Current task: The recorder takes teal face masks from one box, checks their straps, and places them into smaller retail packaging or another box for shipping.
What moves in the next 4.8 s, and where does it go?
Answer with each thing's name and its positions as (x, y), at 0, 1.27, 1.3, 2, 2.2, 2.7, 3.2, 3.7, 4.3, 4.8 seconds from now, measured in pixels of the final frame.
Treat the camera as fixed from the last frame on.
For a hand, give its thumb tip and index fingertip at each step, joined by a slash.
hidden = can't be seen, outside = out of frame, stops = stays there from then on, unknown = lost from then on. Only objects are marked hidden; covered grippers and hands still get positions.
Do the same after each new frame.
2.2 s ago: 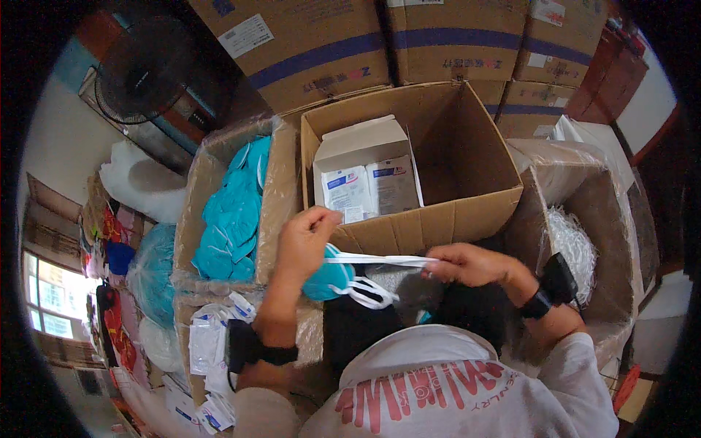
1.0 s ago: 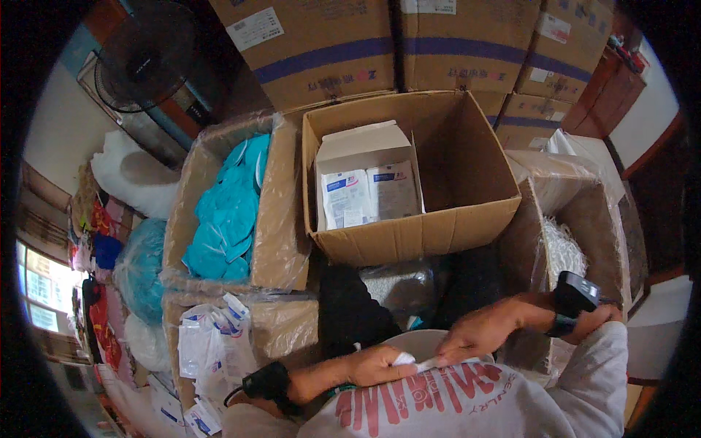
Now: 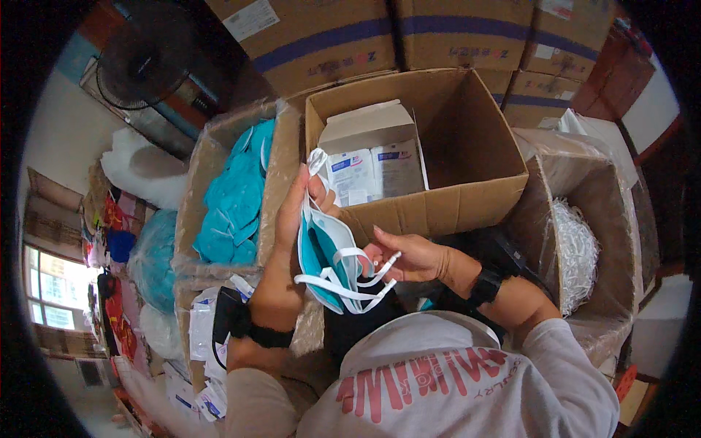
pair of teal face masks: (326, 257) (337, 299) (343, 304) (338, 332) (353, 341) (345, 354) (357, 335) (368, 316) (309, 335) (327, 304)
white elastic mask straps: (350, 274) (358, 260) (361, 259) (366, 276) (350, 285) (362, 315) (399, 327) (365, 263) (348, 293) (356, 297)
left hand: (300, 167)/(309, 194) (355, 251)/(355, 235) (366, 258)/(366, 237) (374, 287)/(375, 295) (363, 269)/(369, 286) (374, 320)/(366, 334) (400, 352)/(384, 367) (397, 286)/(394, 281) (331, 295)/(336, 291) (370, 264)/(364, 245)
right hand: (378, 226)/(359, 262) (381, 267)/(379, 272) (381, 266)/(379, 269) (393, 287)/(390, 280) (380, 284)/(381, 281) (402, 327)/(409, 327) (469, 347)/(475, 353) (406, 294)/(414, 301) (501, 301)/(508, 312) (429, 250)/(421, 259)

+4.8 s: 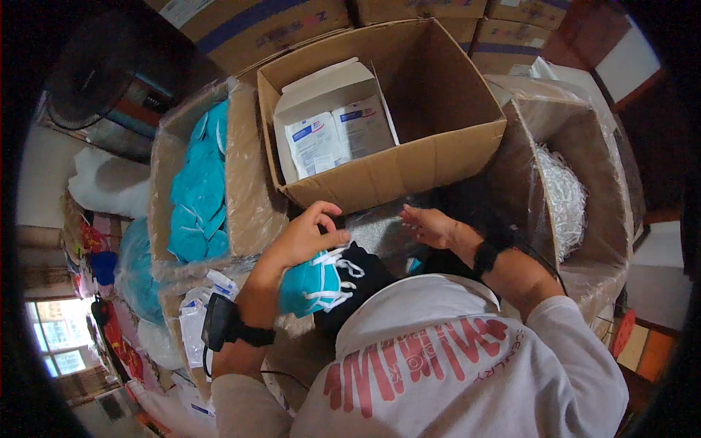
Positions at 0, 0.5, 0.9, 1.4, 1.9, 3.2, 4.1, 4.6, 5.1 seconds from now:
pair of teal face masks: (308, 287) (328, 262) (358, 270) (365, 256) (395, 288) (362, 233) (306, 183) (314, 189) (243, 192)
white elastic mask straps: (337, 274) (340, 239) (350, 190) (376, 165) (365, 196) (393, 231) (360, 194) (366, 223) (398, 188)
left hand: (346, 235)/(337, 216) (285, 186)/(313, 196) (309, 199)/(330, 205) (328, 200)/(349, 200) (382, 247)/(387, 234) (350, 185)/(351, 190) (254, 136)/(284, 146) (287, 156)/(311, 157) (218, 163)/(226, 162)
right hand: (409, 210)/(401, 220) (357, 222)/(352, 251) (349, 191)/(336, 204) (378, 166)/(368, 186) (365, 155)/(365, 191) (383, 238)/(401, 259) (366, 212)/(355, 161) (330, 220)/(336, 209) (352, 196)/(356, 219)

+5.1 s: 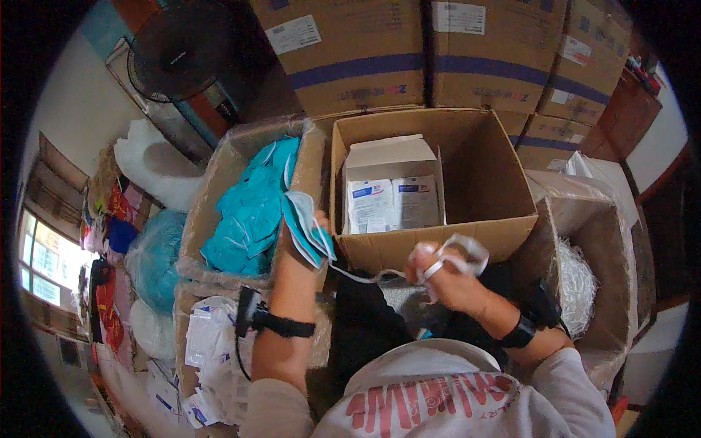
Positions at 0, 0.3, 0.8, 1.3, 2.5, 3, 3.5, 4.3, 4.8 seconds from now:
pair of teal face masks: (307, 229) (347, 243) (307, 238) (217, 245) (228, 254) stops
white elastic mask straps: (451, 258) (398, 242) (452, 264) hidden hidden hidden hidden hidden hidden
white printed mask pouches: (370, 205) (370, 205) (370, 205) (370, 205) (365, 201) (379, 173) (413, 204) (422, 326) (415, 325)
left hand: (289, 196)/(298, 197) (329, 211)/(347, 214) (260, 228)/(281, 232) (186, 236)/(196, 238) (343, 238)/(347, 235) (348, 213)/(349, 206) (388, 188)/(380, 176) (427, 307)/(421, 301) (420, 308)/(418, 306)
right hand: (418, 257)/(412, 276) (374, 245)/(370, 255) (457, 282)/(444, 280) (601, 295)/(604, 298) (378, 200)/(383, 194) (406, 171)/(407, 168) (440, 208)/(440, 201) (437, 318)/(435, 309) (435, 318)/(440, 314)

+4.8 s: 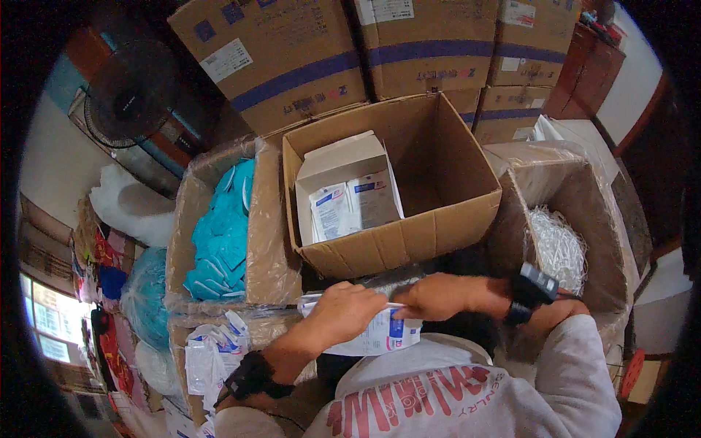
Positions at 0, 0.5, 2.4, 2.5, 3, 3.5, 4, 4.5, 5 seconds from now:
white printed mask pouches: (372, 328) (367, 332) (307, 314) (304, 321) (256, 329) (233, 349) (221, 350) stops
teal face mask with white straps: hidden hidden (398, 310) (397, 313) (319, 163) (380, 169) (357, 210) (340, 246) (365, 268)
teal face mask with white straps: hidden hidden hidden hidden (400, 233) (439, 227) (409, 265) (403, 287) (433, 225)
left hand: (380, 310)/(379, 308) (370, 285)/(371, 290) (316, 285)/(316, 279) (321, 286)/(320, 281) (226, 315)/(228, 312) (271, 363)/(270, 361) (254, 364)/(253, 359) (329, 256)/(334, 243) (357, 263)/(366, 255)
right hand: (398, 317)/(406, 311) (384, 301)/(395, 292) (346, 293)/(347, 283) (344, 300)/(345, 290) (359, 193)/(349, 197) (412, 185)/(408, 183) (391, 215)/(386, 223) (407, 235)/(394, 240) (460, 229)/(460, 230)

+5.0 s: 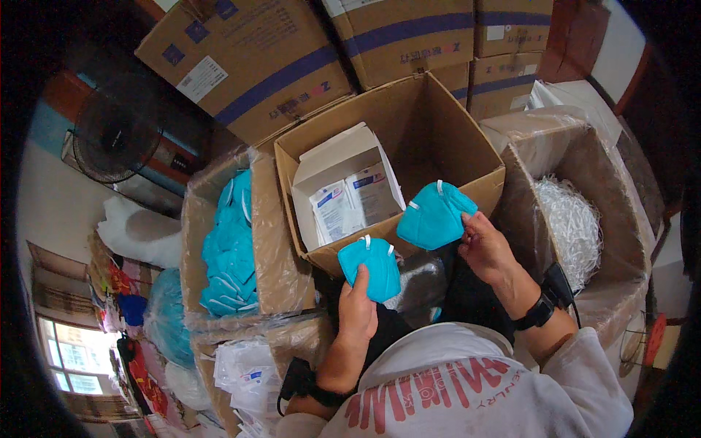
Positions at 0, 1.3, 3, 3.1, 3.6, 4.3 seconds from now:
teal face mask with white straps: (370, 268) (378, 302) (365, 312) (361, 309) (320, 299) (336, 377)
teal face mask with white straps: (436, 216) (407, 306) (374, 314) (369, 311) (327, 294) (344, 378)
left hand: (361, 265)/(370, 255) (376, 295)/(370, 282) (367, 249)/(361, 259) (357, 246)/(356, 257) (302, 226)/(312, 252) (381, 351)/(376, 337)
right hand: (465, 217)/(465, 217) (391, 297)/(391, 280) (368, 292)/(375, 291) (374, 299)/(378, 305) (400, 264)/(394, 279) (397, 269)/(410, 284)

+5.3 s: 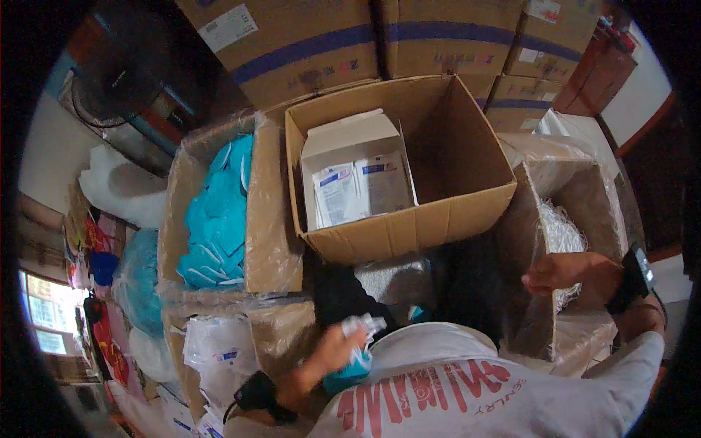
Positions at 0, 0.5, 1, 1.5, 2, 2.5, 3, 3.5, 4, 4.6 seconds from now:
teal face mask with white straps: (347, 370) (343, 282) (293, 254) (282, 295) (355, 339) (347, 343) (341, 345) (338, 343) (331, 328) (325, 343)
teal face mask with white straps: (353, 372) (329, 288) (283, 262) (287, 295) (363, 337) (357, 342) (351, 346) (347, 342) (339, 326) (332, 344)
left hand: (364, 330)/(368, 339) (297, 194)/(311, 230) (246, 181)/(258, 200) (289, 244)/(287, 243) (378, 295)/(379, 294) (365, 300)/(367, 301) (372, 312)/(367, 307) (366, 310)/(358, 307) (347, 286)/(338, 285) (352, 315)/(343, 311)
right hand: (522, 283)/(532, 291) (378, 230)/(360, 252) (377, 294)/(369, 320) (391, 299)/(393, 304) (391, 305)/(394, 296) (391, 312)/(388, 304) (380, 300)/(366, 267) (388, 279)/(377, 272) (377, 289)/(371, 288) (373, 304)/(368, 299)

